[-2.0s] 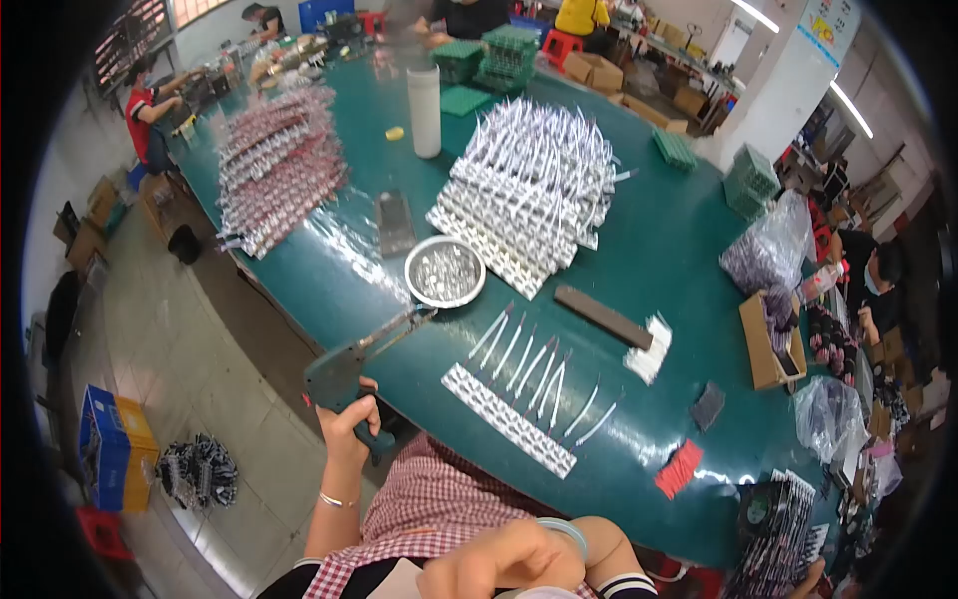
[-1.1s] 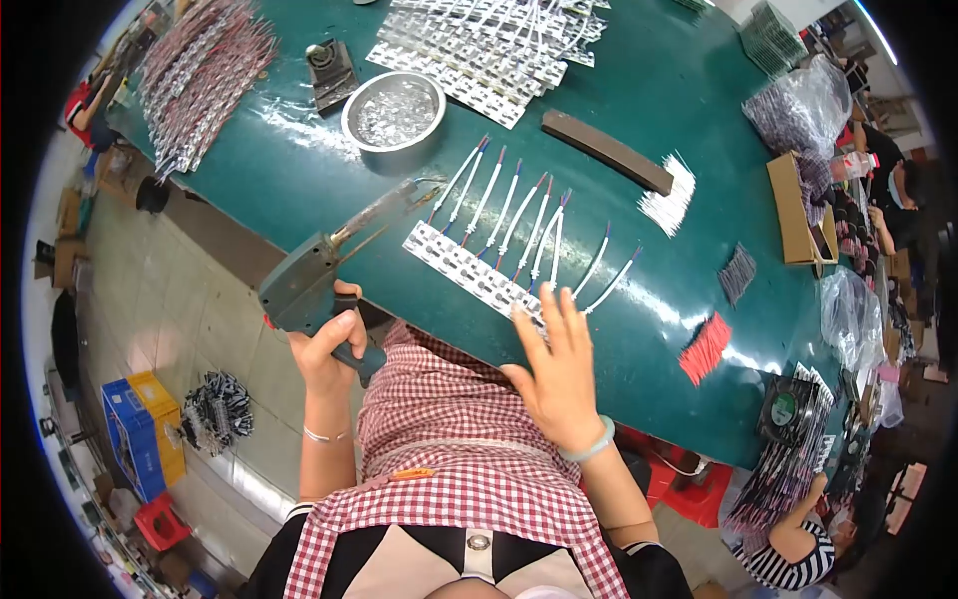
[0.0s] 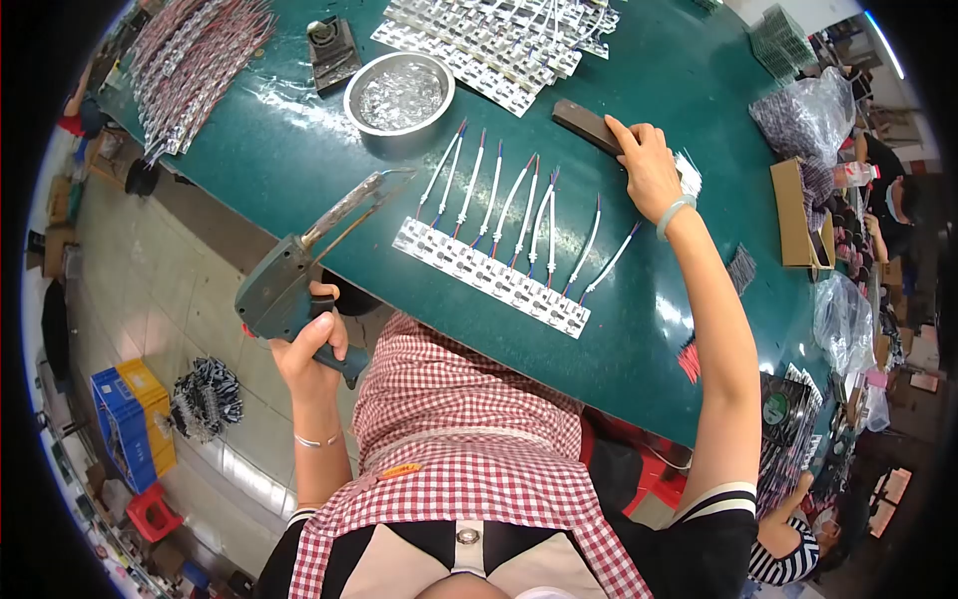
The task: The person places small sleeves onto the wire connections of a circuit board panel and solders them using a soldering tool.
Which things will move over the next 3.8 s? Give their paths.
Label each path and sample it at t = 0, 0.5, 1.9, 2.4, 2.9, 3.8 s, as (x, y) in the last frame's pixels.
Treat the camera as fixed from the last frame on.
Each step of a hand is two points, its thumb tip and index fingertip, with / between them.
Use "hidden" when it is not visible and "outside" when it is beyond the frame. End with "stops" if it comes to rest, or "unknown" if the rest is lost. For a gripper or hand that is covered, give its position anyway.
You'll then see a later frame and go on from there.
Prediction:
green soldering gun: (286, 282) (278, 291) (403, 349) (408, 347) (421, 356) (470, 382)
dark metal weight bar: (611, 136) (499, 220) stops
small bunch of red wires: hidden hidden (691, 350) (694, 359) (657, 351) (569, 330)
left hand: (324, 317)/(318, 282) (320, 328)/(316, 290) (430, 395)/(417, 341) (432, 388)/(421, 337) (445, 401)/(437, 352) (470, 405)/(468, 384)
right hand: (626, 159)/(609, 119) (535, 253)/(508, 207) (688, 359)/(691, 355) (691, 362)/(695, 356) (631, 351)/(634, 350) (578, 344)/(578, 329)

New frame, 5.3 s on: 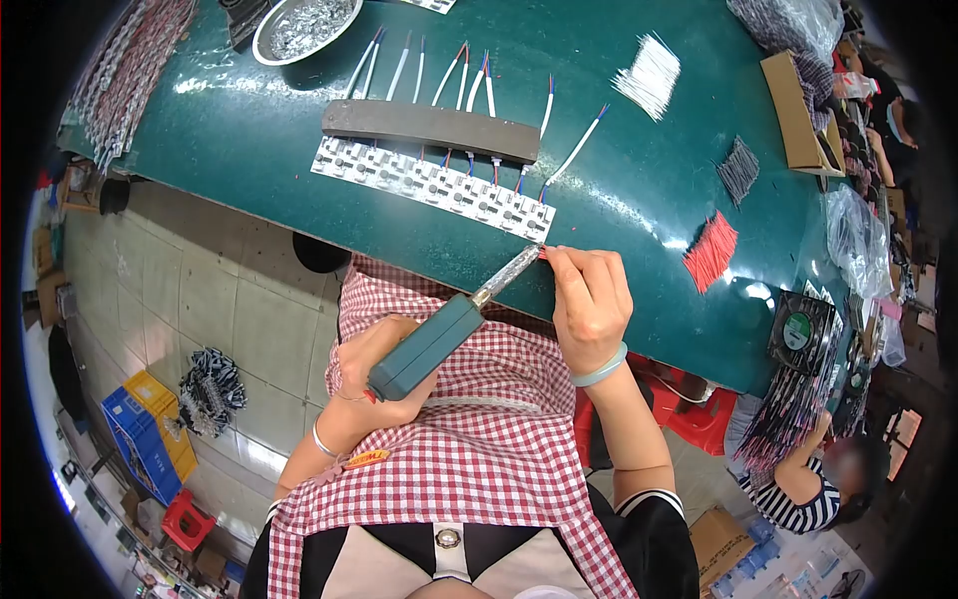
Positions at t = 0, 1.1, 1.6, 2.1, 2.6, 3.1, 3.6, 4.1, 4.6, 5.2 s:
green soldering gun: (434, 338) (422, 346) (403, 344) (412, 339) (400, 348) (387, 343) (396, 337) (382, 344) (397, 336) (367, 344)
small bunch of red wires: (543, 253) (545, 253) (534, 253) (522, 248) (521, 246) (501, 239) stops
left hand: (431, 358)/(429, 334) (421, 363)/(417, 336) (411, 360)/(409, 340) (411, 358)/(407, 332) (407, 359)/(403, 335) (396, 357)/(391, 335) (394, 354)/(390, 328) (394, 352)/(387, 328) (398, 349)/(391, 326) (382, 356)/(376, 330)
right hand: (558, 269)/(555, 247) (557, 267)/(555, 248) (546, 267)/(545, 247) (536, 260)/(531, 239) (536, 262)/(530, 240) (513, 254)/(509, 235) stops

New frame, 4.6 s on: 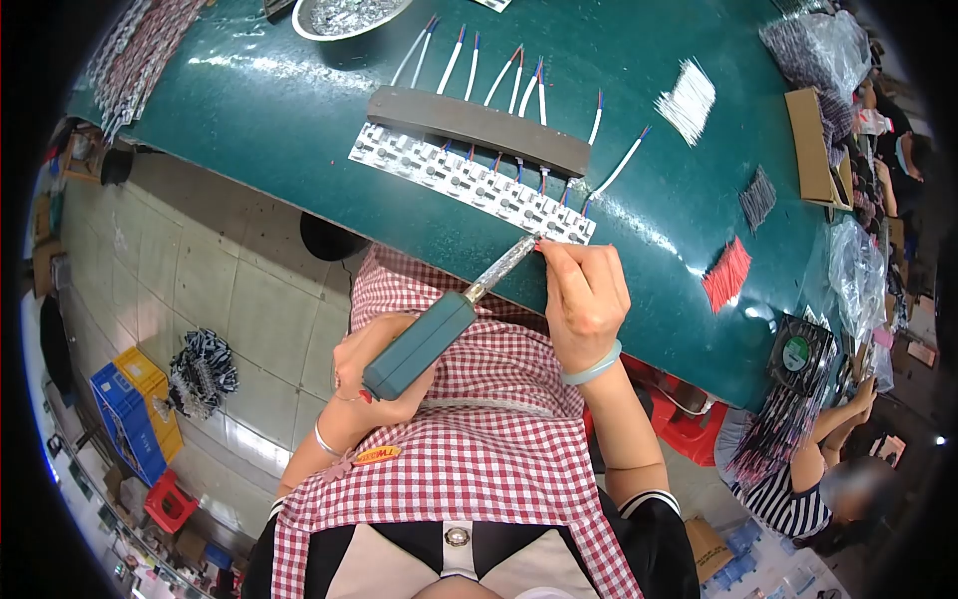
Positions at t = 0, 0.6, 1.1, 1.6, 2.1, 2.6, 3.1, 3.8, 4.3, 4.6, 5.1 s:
green soldering gun: (430, 337) (400, 344) (431, 342) (257, 322) (276, 214) (398, 333) (405, 328) (385, 331) (400, 327) (378, 332) (362, 324)
small bunch of red wires: (539, 246) (537, 247) (540, 248) (538, 249) (538, 249) (517, 236) (516, 237) stops
left hand: (429, 350)/(425, 327) (414, 356)/(411, 330) (431, 350)/(427, 327) (295, 305)/(269, 280) (325, 241)/(304, 203) (399, 346)/(395, 318) (396, 353)/(391, 326) (388, 339)/(384, 316) (396, 341)/(389, 323) (386, 338)/(379, 320) (370, 341)/(366, 317)
right hand: (551, 259)/(548, 242) (550, 261)/(548, 244) (553, 261)/(549, 242) (553, 260)/(549, 245) (551, 264)/(550, 250) (529, 251)/(525, 235) (530, 249)/(529, 235) unknown

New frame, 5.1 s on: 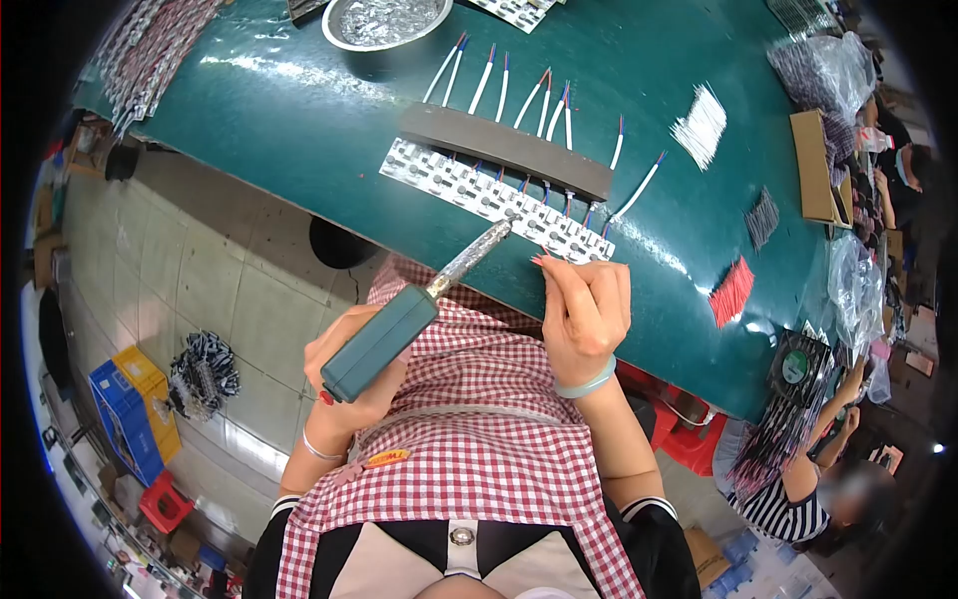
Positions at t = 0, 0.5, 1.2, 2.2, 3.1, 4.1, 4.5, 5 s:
green soldering gun: (391, 334) (399, 332) (402, 325) (373, 325) (370, 332) (354, 322) (364, 322) (358, 330)
small bunch of red wires: (537, 261) (517, 242) (518, 241) (497, 232) (497, 231) (472, 220) stops
left hand: (398, 351)/(396, 327) (401, 344)/(396, 320) (399, 333)/(389, 319) (373, 344)/(369, 315) (373, 339)/(366, 318) (356, 338)/(346, 308) (365, 331)/(354, 313) (361, 333)/(349, 316)
right hand: (550, 268)/(552, 258) (529, 256)/(529, 240) (531, 255)/(530, 239) (510, 251)/(504, 234) (514, 248)/(504, 231) (490, 236)/(480, 222) stops

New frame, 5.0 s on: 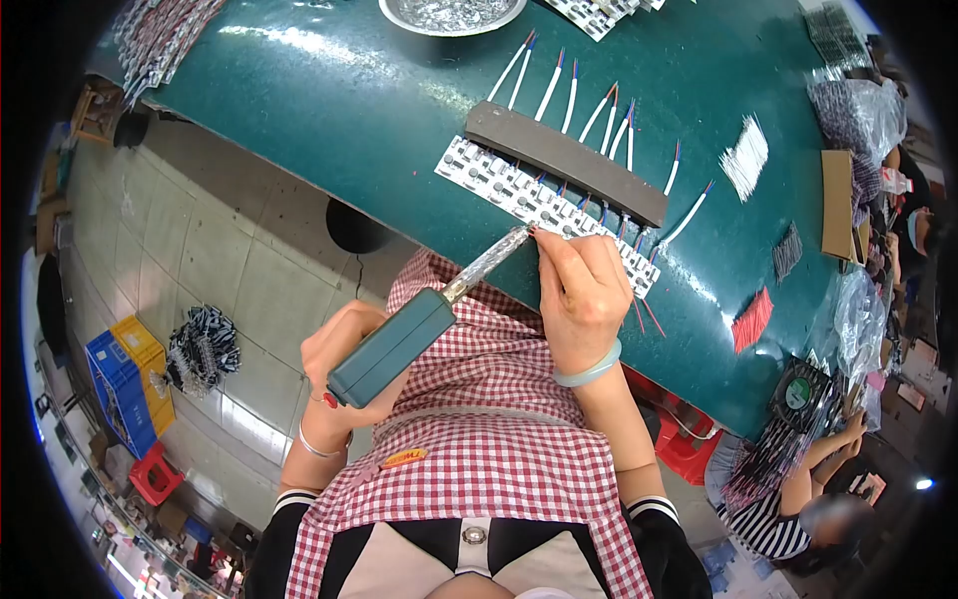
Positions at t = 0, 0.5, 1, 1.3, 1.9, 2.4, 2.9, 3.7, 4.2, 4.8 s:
green soldering gun: (403, 338) (411, 332) (390, 335) (387, 327) (371, 322) (386, 321) (366, 331) (366, 315) (345, 324) (322, 310)
small bunch of red wires: (533, 231) (532, 230) (532, 233) (536, 240) (501, 220) (503, 216) (501, 217) (479, 201) (481, 201) (603, 294)
left hand: (405, 341)/(395, 324) (409, 340)/(401, 319) (397, 345)/(387, 318) (396, 340)/(388, 310) (381, 335)/(370, 308) (386, 336)/(377, 311) (376, 339)/(364, 313) (364, 332)/(356, 308) (359, 335)/(350, 318) (354, 327)/(335, 293)
right hand: (546, 249)/(544, 233) (547, 247)/(543, 235) (547, 249)/(543, 235) (552, 257)/(549, 245) (522, 234)/(517, 225) (522, 235)/(518, 223) (522, 233)/(518, 222) (495, 215)/(497, 208) (494, 216)/(497, 207) (648, 302)/(656, 301)

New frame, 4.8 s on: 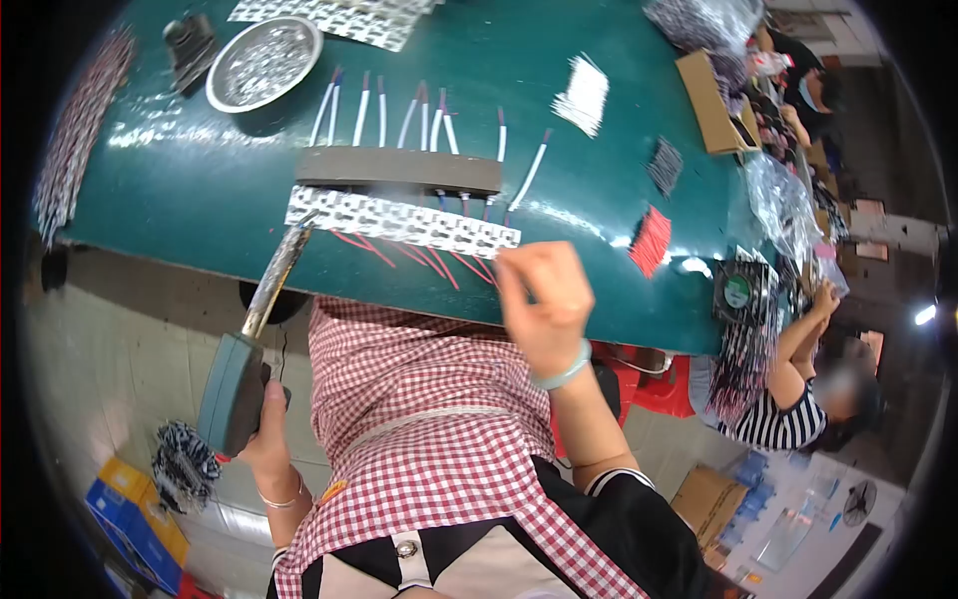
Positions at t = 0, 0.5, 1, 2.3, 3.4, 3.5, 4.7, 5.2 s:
green soldering gun: (237, 377) (234, 377) (234, 381) (257, 363) (252, 369) (247, 369) (228, 260) (268, 319)
short red wire: hidden (639, 257) (627, 257) (300, 235) (301, 235) (302, 235) (324, 244) (324, 244)
left hand: (268, 384)/(241, 360) (269, 383)/(245, 358) (265, 388)/(238, 364) (268, 377)/(253, 363) (265, 378)/(252, 370) (263, 377)/(249, 368) (279, 278)/(244, 241) (323, 329)/(285, 293)
right hand: (504, 265)/(508, 260) (640, 261)/(643, 261) (613, 235)/(614, 231) (317, 245)/(315, 242) (319, 238)/(317, 239) (319, 238)/(318, 240) (669, 178)/(672, 170) (667, 172)/(668, 171)

